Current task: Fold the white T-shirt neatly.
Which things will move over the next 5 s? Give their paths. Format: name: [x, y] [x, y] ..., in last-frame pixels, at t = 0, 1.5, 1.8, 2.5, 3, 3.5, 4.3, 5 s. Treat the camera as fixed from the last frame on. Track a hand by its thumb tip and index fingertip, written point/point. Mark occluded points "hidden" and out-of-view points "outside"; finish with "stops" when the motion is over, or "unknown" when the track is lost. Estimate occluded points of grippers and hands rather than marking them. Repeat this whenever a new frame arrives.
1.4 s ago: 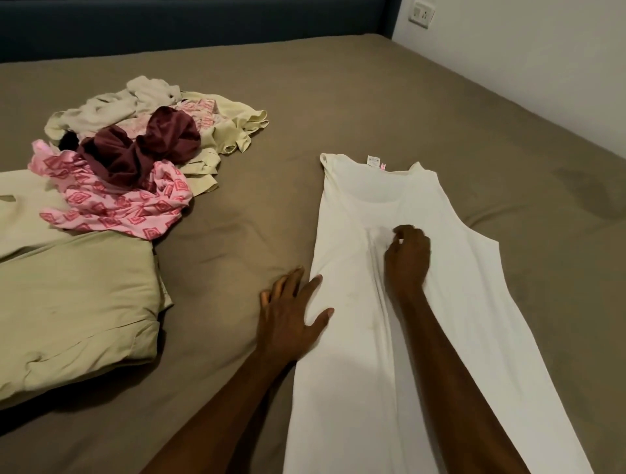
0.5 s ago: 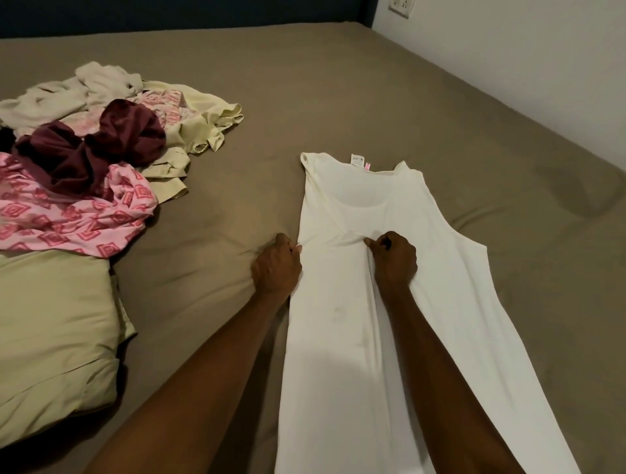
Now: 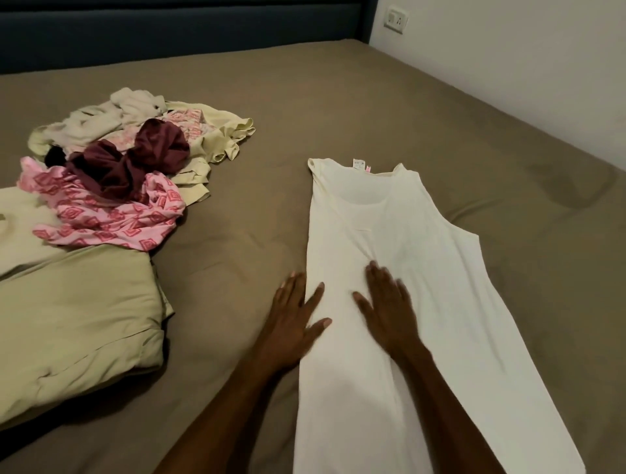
white sleeveless T-shirt with mountain print: [401, 337] [417, 392] [393, 373] [386, 357] [374, 365] [388, 387] [396, 365] [368, 307]
left hand: [326, 315]/[319, 280] outside [488, 442]/[464, 428] [467, 449]/outside outside outside [330, 427]/[330, 419] [302, 355]/[283, 375]
right hand: [357, 295]/[372, 268] outside [517, 356]/[515, 362] [439, 233]/[442, 229] [379, 269]/[386, 254] outside/[438, 415] [489, 443]/[471, 428] [448, 374]/[463, 408]

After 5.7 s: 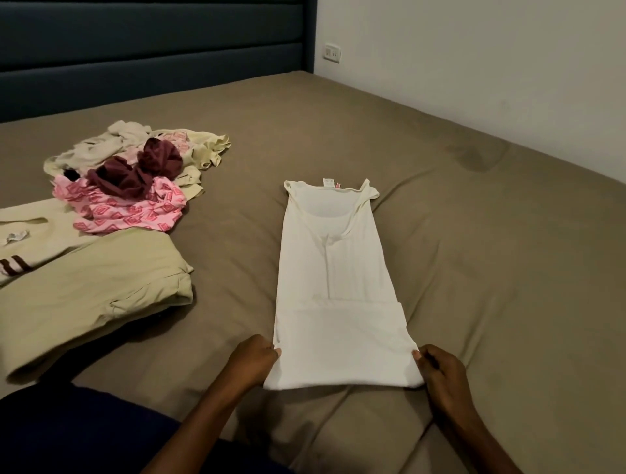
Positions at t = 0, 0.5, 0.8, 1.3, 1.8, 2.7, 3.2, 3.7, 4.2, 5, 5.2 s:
white sleeveless T-shirt with mountain print: [337, 293] [337, 304] [338, 301] [338, 300] [337, 297] [337, 293] [339, 295] [340, 253] [333, 243] [332, 318] [330, 318]
left hand: [276, 350]/[268, 364] [274, 364]/[270, 373] [294, 342]/[272, 364] [285, 307]/[276, 317] [280, 307]/[275, 305] [281, 310]/[274, 310] [280, 348]/[295, 322] [295, 279]/[289, 289] [285, 255]/[289, 261] [269, 331]/[261, 347] [270, 304]/[260, 324]
right hand: [416, 352]/[431, 375] [418, 370]/[429, 391] [413, 346]/[413, 360] [393, 304]/[396, 309] [401, 306]/[401, 303] [392, 305]/[396, 301] [400, 341]/[393, 326] [397, 275]/[389, 271] [381, 271]/[381, 275] [395, 361]/[393, 370] [390, 319]/[405, 340]

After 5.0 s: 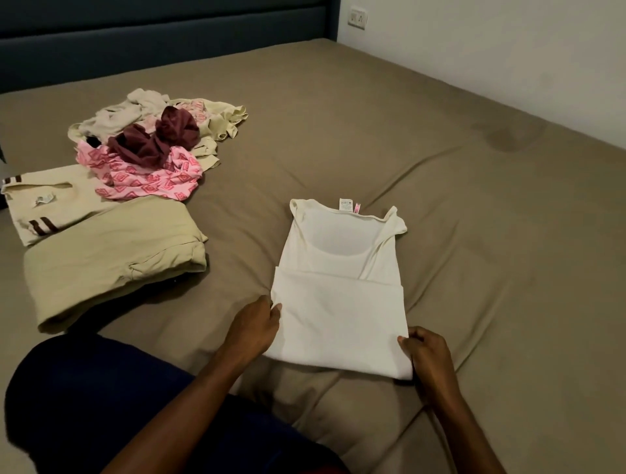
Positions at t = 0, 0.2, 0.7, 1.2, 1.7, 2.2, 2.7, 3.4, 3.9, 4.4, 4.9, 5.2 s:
white sleeveless T-shirt with mountain print: [340, 293] [339, 293] [338, 292] [338, 286] [338, 286] [337, 291] [339, 287] [348, 234] [346, 229] [342, 244] [337, 259] [338, 255]
left hand: [278, 302]/[269, 316] [280, 276]/[269, 295] [277, 252]/[274, 250] [300, 197]/[288, 185] [310, 212]/[313, 203] [312, 216]/[316, 199] [267, 289]/[274, 264] [307, 208]/[300, 224] [296, 217]/[306, 224] [278, 239]/[278, 252] [274, 270]/[273, 283] [292, 247]/[282, 237]
right hand: [400, 339]/[398, 347] [399, 297]/[412, 319] [403, 256]/[407, 255] [389, 214]/[400, 219] [365, 227]/[373, 212] [362, 223]/[372, 210] [404, 311]/[404, 282] [390, 222]/[382, 231] [394, 234]/[388, 231] [394, 247]/[391, 253] [395, 264]/[400, 265] [374, 255]/[388, 241]

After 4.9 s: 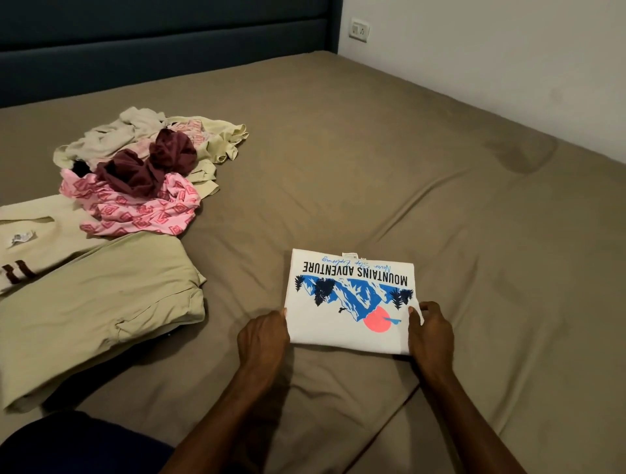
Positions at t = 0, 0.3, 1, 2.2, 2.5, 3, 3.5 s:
white sleeveless T-shirt with mountain print: [350, 301] [352, 299] [354, 302] [49, 246] outside [25, 219] [30, 222]
left hand: [280, 318]/[279, 331] [302, 296]/[290, 282] [300, 278]/[291, 280] outside/[1, 224] outside [34, 178]/[35, 188] [70, 201]/[65, 188]
right hand: [416, 310]/[421, 310] [393, 302]/[408, 285] [393, 279]/[416, 275] [122, 245]/[120, 241] [55, 240]/[56, 228] [85, 239]/[91, 231] [64, 242]/[73, 212]

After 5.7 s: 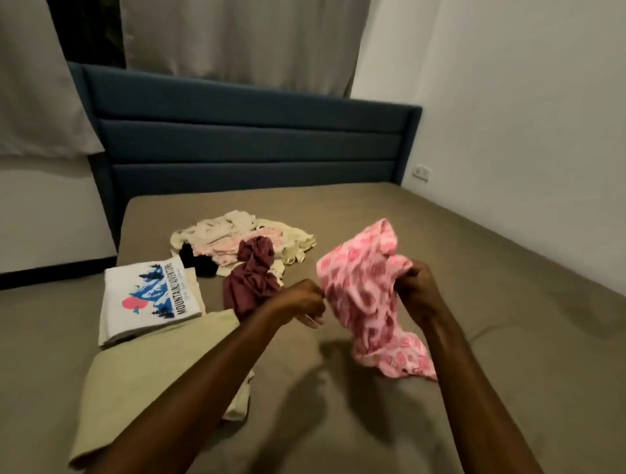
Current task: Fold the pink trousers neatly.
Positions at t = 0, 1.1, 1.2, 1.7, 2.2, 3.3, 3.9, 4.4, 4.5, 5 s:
pink patterned trousers: [370, 298] [346, 392] [348, 384] [354, 385] [354, 396] [461, 239] [407, 455] outside outside outside
left hand: [320, 312]/[330, 304] [301, 411]/[298, 407] [284, 400]/[280, 398] [273, 383]/[285, 367] [281, 396]/[283, 407] [370, 201]/[384, 204] outside outside outside outside
right hand: [387, 278]/[379, 263] [345, 451]/[351, 435] [366, 427]/[368, 424] [407, 407]/[404, 404] [408, 433]/[401, 445] [546, 223]/[546, 196] outside outside outside outside

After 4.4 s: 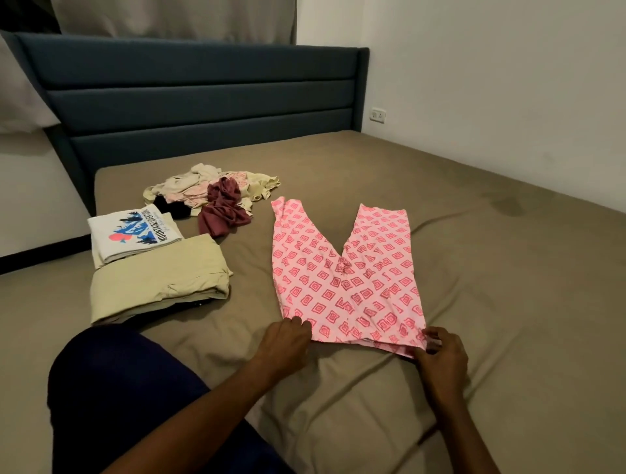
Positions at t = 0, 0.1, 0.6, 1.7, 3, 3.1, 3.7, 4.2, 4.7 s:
pink patterned trousers: [347, 283] [347, 286] [349, 297] [353, 284] [315, 274] [315, 276] [313, 274] [316, 276] [328, 276]
left hand: [295, 364]/[296, 348] [298, 377]/[295, 365] [304, 413]/[300, 381] [295, 256]/[279, 252] [282, 212]/[275, 210] [277, 209]/[263, 207] [263, 205]/[259, 213] [263, 204]/[256, 212] [278, 261]/[272, 250]
right hand: [411, 348]/[423, 334] [414, 352]/[422, 333] [424, 373]/[415, 363] [312, 266]/[321, 258] [302, 221]/[302, 212] [306, 223]/[303, 213] [303, 211]/[305, 214] [302, 210]/[304, 215] [301, 234]/[307, 228]

